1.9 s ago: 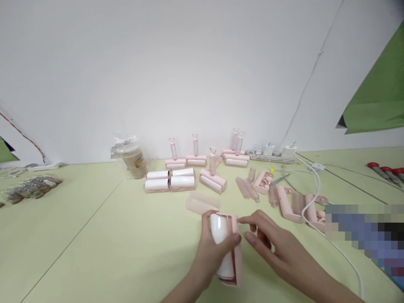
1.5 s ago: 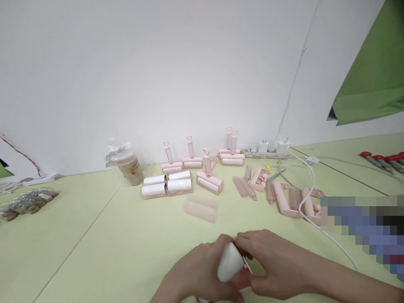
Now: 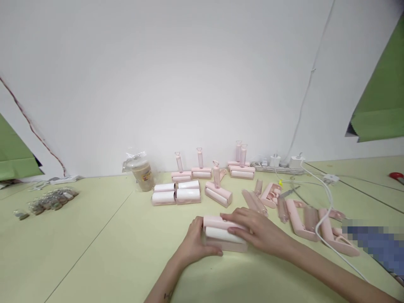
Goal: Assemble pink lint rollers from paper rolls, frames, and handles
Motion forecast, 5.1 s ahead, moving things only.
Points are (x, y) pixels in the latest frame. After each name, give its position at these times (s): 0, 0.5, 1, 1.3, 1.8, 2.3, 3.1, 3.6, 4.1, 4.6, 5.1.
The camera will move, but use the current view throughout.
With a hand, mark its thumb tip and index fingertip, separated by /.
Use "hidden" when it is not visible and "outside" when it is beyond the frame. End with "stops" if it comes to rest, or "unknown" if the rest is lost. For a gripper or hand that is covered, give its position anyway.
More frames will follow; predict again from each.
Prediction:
pink lint roller head with white roll: (225, 231) (238, 246) (240, 245) (239, 245) (240, 246) (236, 249) (242, 258) (241, 258) (242, 261) (242, 263) (242, 259)
translucent roller cover: (227, 246) (238, 259) (240, 260) (240, 261) (241, 262) (239, 267) (238, 271) (238, 269) (237, 273) (236, 274) (236, 268)
translucent pink handle: (258, 202) (255, 206) (252, 209) (245, 227) (240, 229) (234, 228) (233, 225) (234, 224) (236, 228) (235, 229) (235, 232)
pink heart-shaped handle cap: hidden hidden hidden hidden hidden hidden hidden (244, 208) (235, 210) stops
left hand: (223, 256)/(212, 225) (225, 261)/(219, 233) (229, 263)/(222, 234) (229, 262)/(222, 234) (229, 263)/(222, 234) (225, 250)/(209, 199) (253, 222)/(254, 226) (252, 227)/(250, 227) (252, 227)/(245, 234) (254, 229)/(243, 230) (223, 209)/(249, 221)
right hand: (232, 227)/(221, 218) (243, 196)/(244, 200) (253, 208)/(251, 205) (247, 229)/(243, 228) (242, 234)/(239, 231) (278, 186)/(279, 194) (271, 186)/(272, 183) (248, 208)/(241, 203) (232, 211)/(224, 208) (226, 209)/(226, 221) (228, 209)/(227, 228)

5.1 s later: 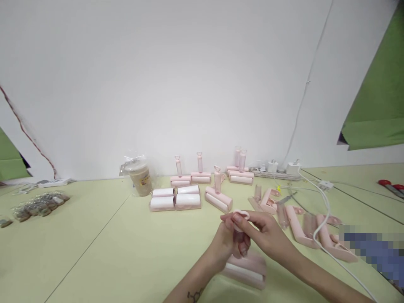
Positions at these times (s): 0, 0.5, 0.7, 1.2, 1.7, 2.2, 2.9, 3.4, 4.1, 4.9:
pink lint roller head with white roll: (247, 269) (252, 266) (251, 269) (251, 275) (252, 277) (251, 275) (243, 184) stops
translucent pink handle: (239, 240) (239, 239) (239, 239) (239, 237) hidden hidden (245, 166) (241, 169) stops
pink heart-shaped handle cap: (241, 215) (242, 217) (238, 221) (239, 221) (243, 219) (243, 220) (250, 152) (243, 156) stops
white paper roll: (162, 201) (162, 201) (162, 201) (162, 201) (162, 201) (162, 201) (162, 201) (164, 208) (244, 257) (248, 255)
translucent roller cover: (162, 209) (162, 209) (162, 209) (162, 209) (162, 209) (162, 209) (162, 209) (166, 216) (216, 242) (209, 226)
round pink end cap: hidden hidden hidden hidden hidden hidden hidden hidden (228, 245) (230, 255)
round pink end cap: hidden hidden hidden hidden hidden hidden hidden hidden (229, 265) (224, 257)
left hand: (227, 216)/(252, 228) (244, 215)/(241, 229) (239, 216)/(238, 231) (222, 217)/(239, 247) (239, 217)/(243, 248) (235, 221)/(242, 252) (167, 208)/(147, 202) (164, 212)/(151, 206) (219, 212)/(212, 218) (237, 268)/(237, 249)
right hand: (233, 217)/(232, 236) (232, 224)/(222, 226) (232, 227)/(227, 240) (229, 222)/(212, 213) (230, 222)/(216, 235) (230, 227)/(222, 226) (243, 159)/(246, 149) (251, 176)/(249, 167) (236, 229)/(223, 236) (238, 229)/(223, 234)

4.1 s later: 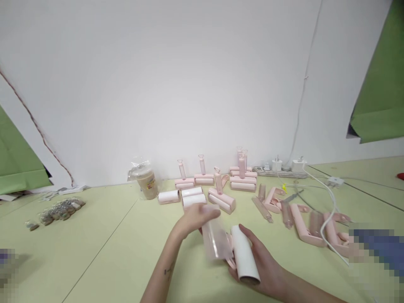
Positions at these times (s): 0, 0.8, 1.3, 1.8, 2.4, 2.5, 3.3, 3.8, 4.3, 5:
white paper roll: (245, 254) (249, 252) (245, 259) (252, 279) (230, 243) (225, 247) (226, 245) (217, 261) (206, 245) (208, 244)
translucent roller cover: (216, 239) (208, 224) stops
round pink end cap: (230, 243) (232, 253) (223, 237) (230, 247) hidden hidden hidden hidden hidden hidden
round pink end cap: (231, 262) (227, 255) (229, 262) (242, 295) (240, 235) (240, 237) (238, 252) (219, 282) (209, 267) (214, 271)
left hand: (219, 211)/(213, 217) (238, 265)/(238, 247) (223, 236)/(221, 225) (234, 247)/(242, 239) (217, 233)/(225, 230) (220, 236)/(229, 233) (215, 234)/(224, 232) (213, 229)/(226, 239) (204, 222)/(211, 228) (204, 220)/(219, 235)
right hand: (237, 228)/(225, 235) (240, 228)/(225, 232) (236, 230)/(227, 247) (232, 241)/(232, 281) (247, 237)/(239, 228) (245, 261)/(228, 252) (238, 264)/(224, 242) (233, 298)/(206, 250) (265, 192)/(266, 193) (213, 186)/(211, 182)

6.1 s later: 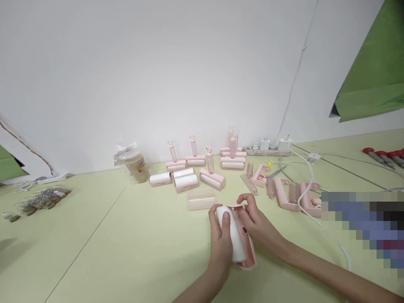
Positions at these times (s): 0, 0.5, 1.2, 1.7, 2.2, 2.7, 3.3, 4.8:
white paper roll: (231, 234) (224, 231) (217, 255) (215, 220) (221, 218) (229, 226) (232, 229) (232, 230)
translucent roller cover: (201, 201) (201, 201) (201, 201) (201, 201) (226, 227) (230, 231) (231, 236) (233, 236)
pink roller frame: (246, 238) (235, 237) (233, 253) (223, 211) (225, 207) (228, 217) (230, 220) (228, 221)
translucent pink handle: (249, 183) (249, 183) (249, 183) (249, 183) (249, 183) (246, 177) (243, 171) (230, 210)
left hand: (223, 211)/(220, 207) (242, 235)/(225, 208) (214, 271)/(214, 255) (216, 211)/(204, 189) (218, 233)/(207, 202) (219, 235)/(219, 211) (220, 237)/(214, 210) (221, 239)/(214, 209)
right hand: (239, 205)/(238, 205) (233, 212)/(233, 214) (233, 260)/(238, 261) (225, 225)/(215, 209) (232, 213)/(223, 203) (241, 185)/(235, 181) (238, 173)/(240, 173) (228, 209)/(224, 208)

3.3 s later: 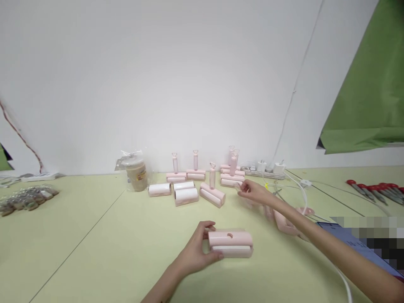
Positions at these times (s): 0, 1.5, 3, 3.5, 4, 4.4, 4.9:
translucent roller cover: (232, 255) (233, 257) (227, 256) stops
translucent pink handle: (242, 189) (232, 227) (227, 222) (227, 222) (227, 222) (223, 215) (226, 215)
right hand: (238, 191)/(240, 190) (231, 225)/(227, 223) (246, 197)/(245, 193) (246, 194)/(245, 190) (256, 191)/(256, 190) (254, 192)/(253, 189) (239, 183)/(236, 182)

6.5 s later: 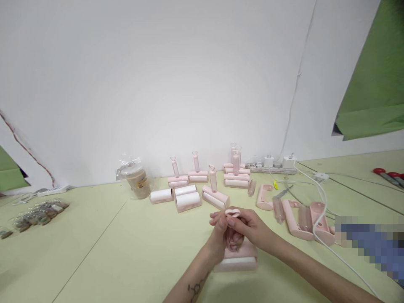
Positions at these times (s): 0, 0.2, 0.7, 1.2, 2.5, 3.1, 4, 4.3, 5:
white paper roll: (237, 262) (241, 262) (236, 266) (241, 276) hidden (198, 180) stops
translucent roller cover: (237, 268) (241, 269) (235, 271) (240, 283) hidden hidden hidden hidden hidden
pink roller frame: (244, 252) (244, 252) (242, 255) (246, 264) hidden (199, 176) stops
translucent pink handle: (232, 237) (233, 239) (234, 239) (233, 246) hidden (213, 159) stops
pink heart-shaped handle cap: (232, 215) (229, 213) (233, 217) (235, 222) hidden (213, 150) stops
white paper roll: (188, 199) (188, 199) (188, 199) (188, 199) (188, 199) (188, 199) (254, 244) (256, 249) (258, 264)
translucent roller cover: (189, 207) (189, 207) (189, 207) (189, 207) (189, 207) (189, 207) (238, 239) (216, 223) (212, 217)
round pink end cap: hidden hidden hidden hidden hidden hidden hidden (245, 241) (237, 246)
left hand: (222, 217)/(235, 233) (227, 213)/(235, 234) (224, 217)/(230, 240) (228, 220)/(229, 248) (188, 224)/(187, 225) (185, 215)/(173, 208) (250, 215)/(231, 216) (209, 197)/(214, 201) (239, 252)/(241, 235)
right hand: (225, 217)/(212, 222) (223, 214)/(210, 216) (223, 222)/(215, 226) (218, 230)/(200, 225) unknown

